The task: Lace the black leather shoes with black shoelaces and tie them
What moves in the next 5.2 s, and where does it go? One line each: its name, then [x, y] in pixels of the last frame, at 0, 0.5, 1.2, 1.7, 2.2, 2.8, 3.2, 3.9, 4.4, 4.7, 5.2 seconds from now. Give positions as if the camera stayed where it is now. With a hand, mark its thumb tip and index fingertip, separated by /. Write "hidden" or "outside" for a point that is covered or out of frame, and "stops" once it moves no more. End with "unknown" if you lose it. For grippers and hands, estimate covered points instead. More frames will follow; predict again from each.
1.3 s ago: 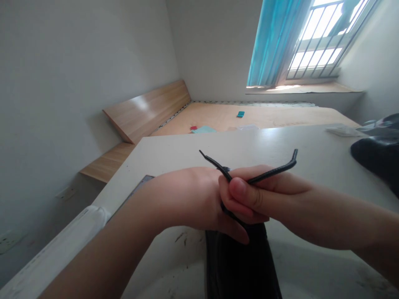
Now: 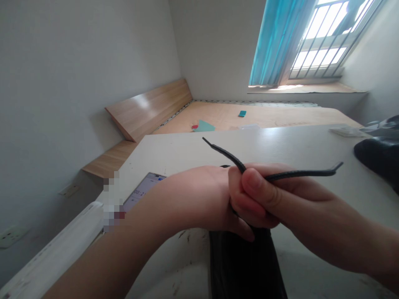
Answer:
black shoelace: [254, 176] [262, 157] [282, 161] [277, 161] [268, 171] [258, 168] [248, 186] [263, 192] [256, 196] [257, 205] [253, 188]
right hand: [236, 168]/[257, 224] [252, 138]/[263, 194] [274, 101]/[287, 141] [282, 89]/[288, 142] [281, 98]/[293, 138] [287, 101]/[300, 129] [284, 97]/[291, 127] [247, 141]/[264, 165] [245, 153]/[252, 176] [267, 174]/[260, 194] [271, 185]/[270, 192]

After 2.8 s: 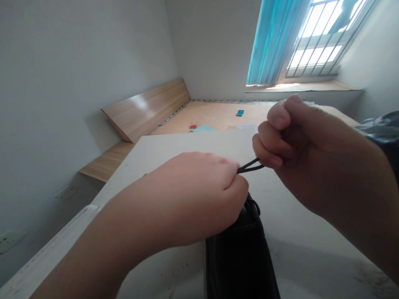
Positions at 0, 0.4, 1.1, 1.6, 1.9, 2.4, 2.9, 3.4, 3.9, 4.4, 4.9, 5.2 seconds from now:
black shoelace: [249, 169] [240, 187] [255, 192] [249, 197] [251, 205] [248, 188] [246, 190] [246, 188] [245, 188] [238, 195] [247, 191] [248, 197]
left hand: [233, 183]/[219, 205] [210, 154]/[210, 173] [237, 173]/[232, 195] [259, 220]/[242, 213] [252, 223]/[252, 221] [247, 215]/[241, 224] [242, 210]/[238, 220] [240, 215]/[231, 223] [241, 218]/[235, 228] [216, 184]/[226, 183] [226, 205]/[240, 203] [234, 196]/[233, 208]
right hand: [277, 99]/[290, 128] [274, 95]/[281, 126] [238, 140]/[255, 165] [237, 153]/[244, 176] [260, 174]/[253, 194] [265, 185]/[264, 192] [259, 191]/[257, 197] [261, 180]/[258, 185] [264, 176]/[260, 181] [267, 163]/[266, 175] [293, 164]/[284, 177] [310, 212]/[293, 220]

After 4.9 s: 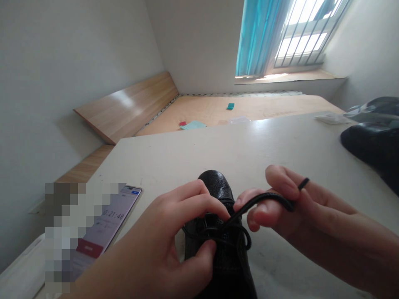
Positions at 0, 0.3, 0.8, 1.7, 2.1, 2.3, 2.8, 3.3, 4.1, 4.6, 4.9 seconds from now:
black shoelace: [229, 221] [231, 231] [230, 227] [231, 237] [238, 244] [233, 235] [214, 230] [221, 237] [217, 245] [220, 228] [231, 232]
left hand: [204, 236]/[222, 233] [213, 224]/[213, 242] [229, 228]/[216, 248] [231, 252]/[213, 253] [239, 271]/[217, 268] [235, 266]/[214, 264] [187, 225]/[164, 255] [199, 238]/[176, 258] outside [211, 209]/[224, 218] [214, 219]/[230, 248]

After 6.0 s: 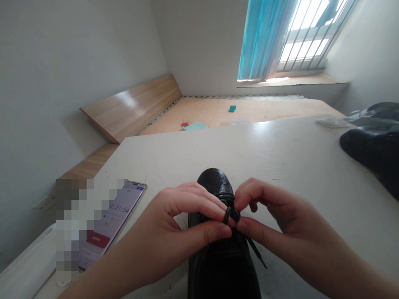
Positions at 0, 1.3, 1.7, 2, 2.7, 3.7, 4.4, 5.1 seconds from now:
left hand: [233, 230]/[236, 229] [229, 212]/[233, 210] [232, 211]/[235, 211] [230, 211]/[231, 210] [229, 209]/[234, 210] [233, 213]/[238, 222] [236, 214]/[236, 229] [232, 214]/[234, 232]
right hand: [232, 214]/[236, 219] [241, 214]/[240, 228] [242, 207]/[238, 224] [242, 202]/[240, 216] [241, 212]/[240, 227] [239, 213]/[238, 225] [237, 213]/[242, 224] [238, 214]/[242, 227]

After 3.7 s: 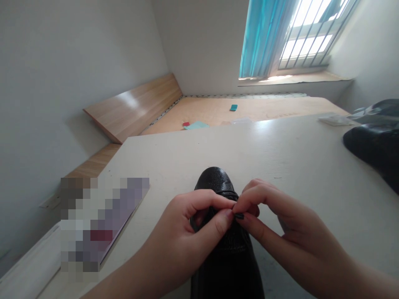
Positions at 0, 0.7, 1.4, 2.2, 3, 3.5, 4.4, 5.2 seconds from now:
black shoelace: [237, 215] [230, 208] [229, 208] [232, 213] [228, 209] [227, 211] [223, 212] [224, 213]
left hand: [234, 210]/[239, 220] [237, 211]/[237, 226] [233, 211]/[235, 229] [232, 214]/[241, 226] [234, 214]/[242, 215] [239, 217]/[240, 216] [229, 217]/[237, 217] [222, 217]/[234, 217]
right hand: [240, 210]/[239, 222] [238, 210]/[243, 221] [238, 211]/[243, 223] [243, 209]/[247, 227] [239, 214]/[247, 231] [240, 217]/[246, 233] [241, 215]/[243, 232] [239, 212]/[235, 219]

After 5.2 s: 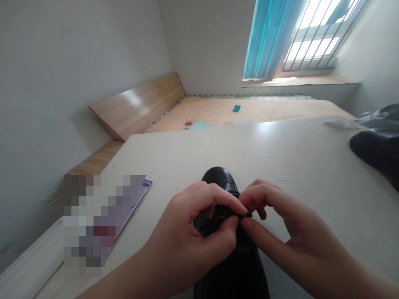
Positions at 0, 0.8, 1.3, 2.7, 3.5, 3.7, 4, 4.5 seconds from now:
black shoelace: [231, 213] [239, 217] [239, 220] [247, 212] [236, 204] [233, 207] [231, 204] [229, 203]
left hand: [229, 217]/[242, 218] [226, 212]/[248, 221] [229, 212]/[248, 220] [228, 216]/[253, 228] [236, 226]/[265, 233] [250, 230]/[268, 235] [245, 230]/[262, 230] [254, 235]/[262, 230]
right hand: [246, 214]/[242, 220] [240, 213]/[242, 230] [238, 212]/[241, 230] [237, 217]/[236, 228] [235, 220]/[251, 235] [235, 221]/[244, 231] [239, 213]/[246, 233] [237, 222]/[248, 233]

